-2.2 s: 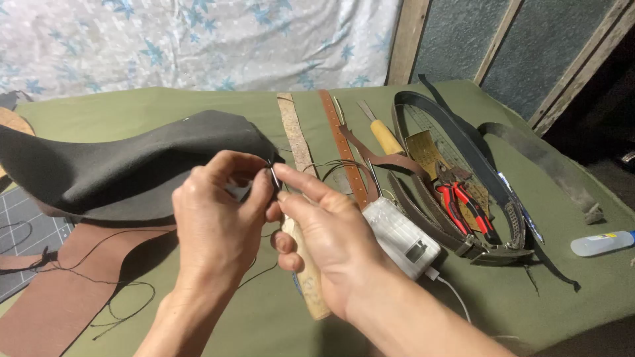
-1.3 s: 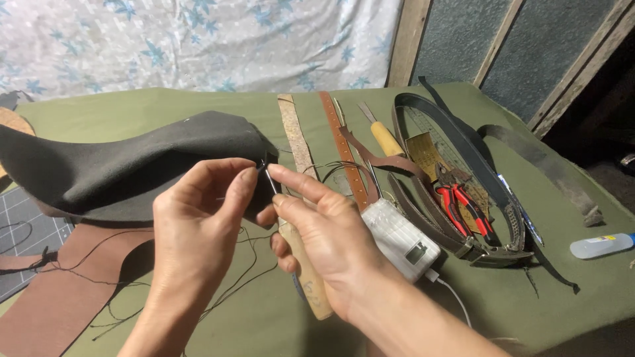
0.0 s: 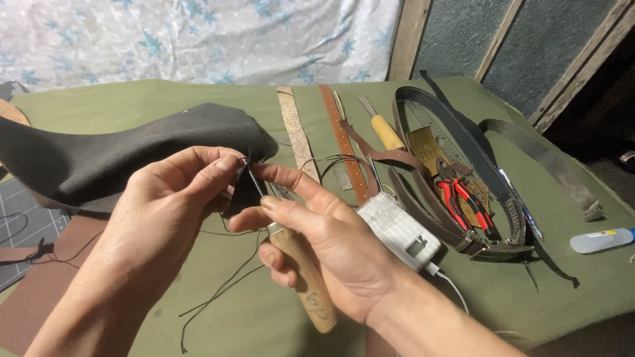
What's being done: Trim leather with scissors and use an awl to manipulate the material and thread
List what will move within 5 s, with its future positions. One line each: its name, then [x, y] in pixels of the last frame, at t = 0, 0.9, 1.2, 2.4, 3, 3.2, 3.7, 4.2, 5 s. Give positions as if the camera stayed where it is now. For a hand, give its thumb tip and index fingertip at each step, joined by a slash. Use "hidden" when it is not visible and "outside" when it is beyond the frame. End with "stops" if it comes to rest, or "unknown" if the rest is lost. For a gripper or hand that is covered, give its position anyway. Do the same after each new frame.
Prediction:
wooden-handled awl: [296, 258] [296, 260] [296, 262] [288, 264] [273, 207] [273, 216] [282, 227] [278, 229] [280, 224]
dark leather strip with brown face: [241, 190] [243, 192] [246, 194] [242, 202] [251, 206] [251, 209] [252, 205] [254, 196] [256, 193]
left hand: [235, 158]/[244, 172] [234, 168]/[245, 178] [235, 174]/[244, 181] [236, 180]/[245, 183] [251, 195]/[250, 184] [254, 186]/[250, 185] [251, 183]/[259, 188] [240, 183]/[247, 190] [245, 178]/[249, 184]
right hand: [262, 198]/[250, 175] [261, 201]/[255, 185] [267, 202]/[271, 162] [266, 209]/[258, 189] [272, 210]/[256, 190] [270, 230]/[256, 187] [272, 229]/[249, 187] [264, 231]/[254, 183] [263, 226]/[256, 166]

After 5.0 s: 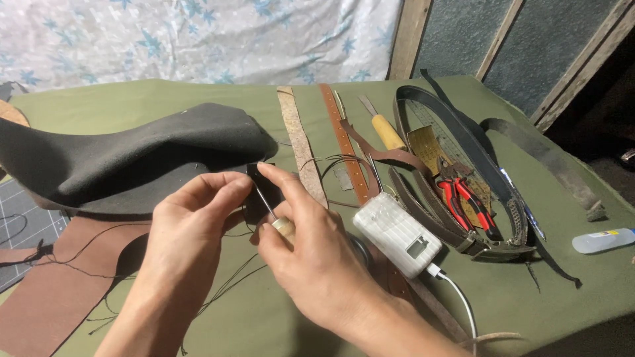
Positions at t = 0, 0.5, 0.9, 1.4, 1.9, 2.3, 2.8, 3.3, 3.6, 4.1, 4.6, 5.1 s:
wooden-handled awl: [283, 226] [283, 227] [285, 234] [287, 230] [289, 202] [295, 205] [297, 211] [302, 215] [299, 219] [296, 220] [294, 230] [290, 241]
dark leather strip with brown face: [258, 194] [259, 200] [261, 203] [259, 190] [263, 185] [263, 183] [261, 184] [268, 182] [265, 184] [263, 186] stops
black stitching thread: [238, 275] [253, 268] [257, 269] [243, 269] [256, 256] [250, 259] [247, 261] [248, 263] [253, 259] [254, 258] [248, 261] [251, 255]
left hand: [246, 180]/[251, 186] [247, 188]/[250, 192] [250, 191]/[252, 192] [245, 193]/[245, 183] [242, 186]/[238, 175] [239, 182]/[241, 168] [232, 183]/[238, 179] [233, 201]/[223, 179] [246, 201]/[236, 189] [238, 199]/[234, 194] [249, 204]/[230, 170] [241, 204]/[242, 192]
right hand: [265, 228]/[258, 167] [269, 234]/[260, 179] [274, 238]/[263, 182] [279, 238]/[272, 168] [278, 212]/[280, 154] [284, 216]/[280, 158] [288, 222]/[281, 161] [291, 219]/[284, 166] [289, 226]/[280, 169] [288, 227]/[276, 172] [274, 234]/[275, 178] [272, 244]/[267, 181]

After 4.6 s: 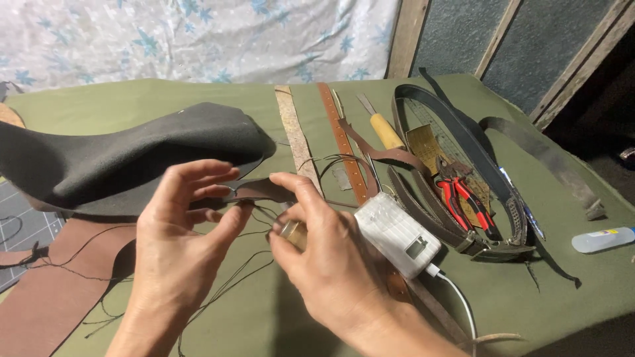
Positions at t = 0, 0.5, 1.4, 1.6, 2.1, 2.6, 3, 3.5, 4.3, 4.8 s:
wooden-handled awl: [293, 232] [289, 244] [289, 246] [288, 244] [284, 260] [279, 274] [294, 306] [290, 279] [296, 267] [335, 282]
dark leather strip with brown face: [258, 189] [257, 187] [262, 187] [260, 188] [265, 191] [273, 190] [274, 208] stops
black stitching thread: [246, 264] [249, 258] [257, 252] [254, 256] [252, 260] [250, 268] [247, 270] [186, 322] [198, 317] [206, 305]
left hand: [247, 206]/[227, 172] [239, 206]/[239, 194] [242, 208]/[240, 201] [236, 206]/[237, 200] [240, 212]/[237, 214] [248, 217]/[247, 222] [260, 213]/[262, 216] [276, 216]/[283, 228] [284, 221]/[293, 231] [289, 215]/[295, 223]
right hand: [273, 236]/[273, 180] [270, 247]/[265, 182] [273, 247]/[275, 178] [274, 246]/[273, 179] [271, 262]/[271, 193] [262, 264]/[282, 204] [267, 252]/[269, 214] [274, 271]/[304, 217] [290, 272]/[301, 212] [300, 232]/[312, 255]

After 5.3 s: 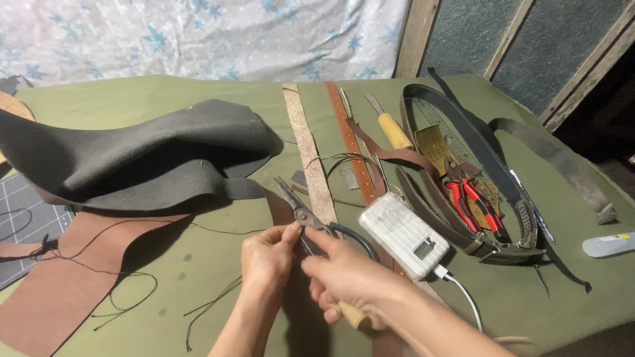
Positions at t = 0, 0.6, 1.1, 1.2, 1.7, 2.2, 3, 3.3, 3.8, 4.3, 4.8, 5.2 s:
wooden-handled awl: [341, 301] [347, 280] [343, 281] [345, 286] [344, 300] [348, 282] [341, 304] [343, 286] [344, 310] [340, 289] [351, 298] [352, 308]
left hand: [297, 225]/[303, 234] [296, 223]/[304, 238] [297, 223]/[302, 239] [297, 223]/[301, 235] [296, 225]/[301, 237] [299, 224]/[306, 238] [296, 231]/[305, 234] [297, 230]/[307, 235] [300, 231]/[306, 237] [299, 228]/[307, 234] [303, 241]/[305, 218] [308, 237]/[304, 216]
right hand: [311, 268]/[307, 228] [314, 234]/[330, 259] [307, 241]/[317, 257] [316, 233]/[325, 257] [315, 262]/[303, 228] [316, 233]/[331, 261] [310, 268]/[308, 232] [308, 241]/[323, 263] [317, 260]/[307, 233] [309, 249]/[302, 231] [318, 265]/[311, 229] [320, 272]/[314, 225]

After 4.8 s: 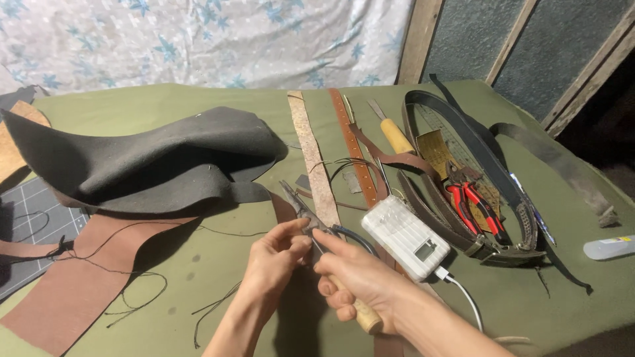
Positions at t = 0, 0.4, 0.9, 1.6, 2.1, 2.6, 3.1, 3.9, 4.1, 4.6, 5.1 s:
wooden-handled awl: [353, 300] [354, 310] [345, 293] [350, 292] [357, 303] [352, 305] [327, 259] [320, 248] [319, 246] [308, 229] hidden
dark leather strip with brown face: [283, 208] [283, 207] [310, 224] [303, 227] [301, 230] [302, 232] [303, 234] [294, 225] stops
black stitching thread: [215, 304] [218, 302] [204, 310] [274, 262] [272, 262] [200, 308] [201, 310] [262, 266] stops
left hand: [307, 244]/[308, 222] [311, 240]/[308, 219] [304, 232]/[307, 219] [290, 213]/[297, 217] [298, 218]/[297, 210] [301, 215]/[306, 213] [299, 221]/[306, 216] [284, 204]/[287, 208] [282, 202]/[286, 212] stops
right hand: [320, 267]/[314, 232] [322, 274]/[318, 228] [317, 258]/[321, 200] [312, 264]/[303, 202] [308, 270]/[309, 194] [311, 259]/[306, 198] [311, 257]/[296, 207] [313, 257]/[296, 210] [310, 256]/[293, 210] [324, 256]/[293, 217] [329, 254]/[294, 222]

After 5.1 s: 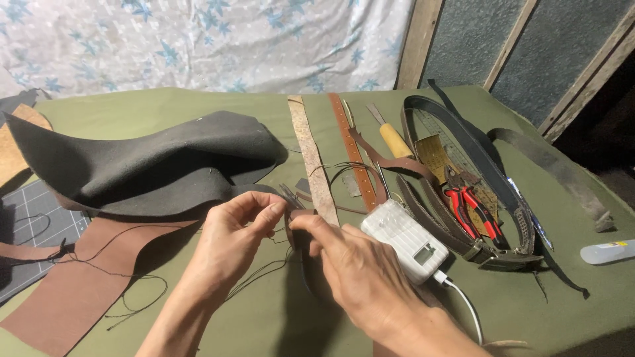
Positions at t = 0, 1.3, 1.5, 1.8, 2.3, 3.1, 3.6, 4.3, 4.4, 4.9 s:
wooden-handled awl: hidden [331, 255] [331, 255] [331, 260] [344, 300] [331, 275] [345, 312] [350, 299] [356, 318] [352, 293]
dark leather strip with brown face: [295, 226] [296, 230] [296, 232] [295, 227] [295, 215] [291, 214] stops
black stitching thread: [262, 270] [269, 266] [271, 265] [276, 266] [211, 311] [223, 299] [224, 295] stops
left hand: [282, 203]/[285, 213] [280, 216]/[289, 222] [277, 217]/[289, 221] [283, 224]/[289, 230] [303, 231]/[303, 232] [307, 246]/[305, 246] [311, 247]/[308, 248] [311, 245]/[307, 246] [311, 243]/[309, 246] [309, 238]/[308, 241]
right hand: [330, 258]/[295, 226] [326, 264]/[300, 223] [327, 262]/[300, 222] [322, 264]/[303, 230] [312, 265]/[310, 232] [325, 276]/[327, 247] [323, 273]/[326, 263] [329, 265]/[330, 263] [328, 273]/[327, 264] [328, 257]/[328, 254]

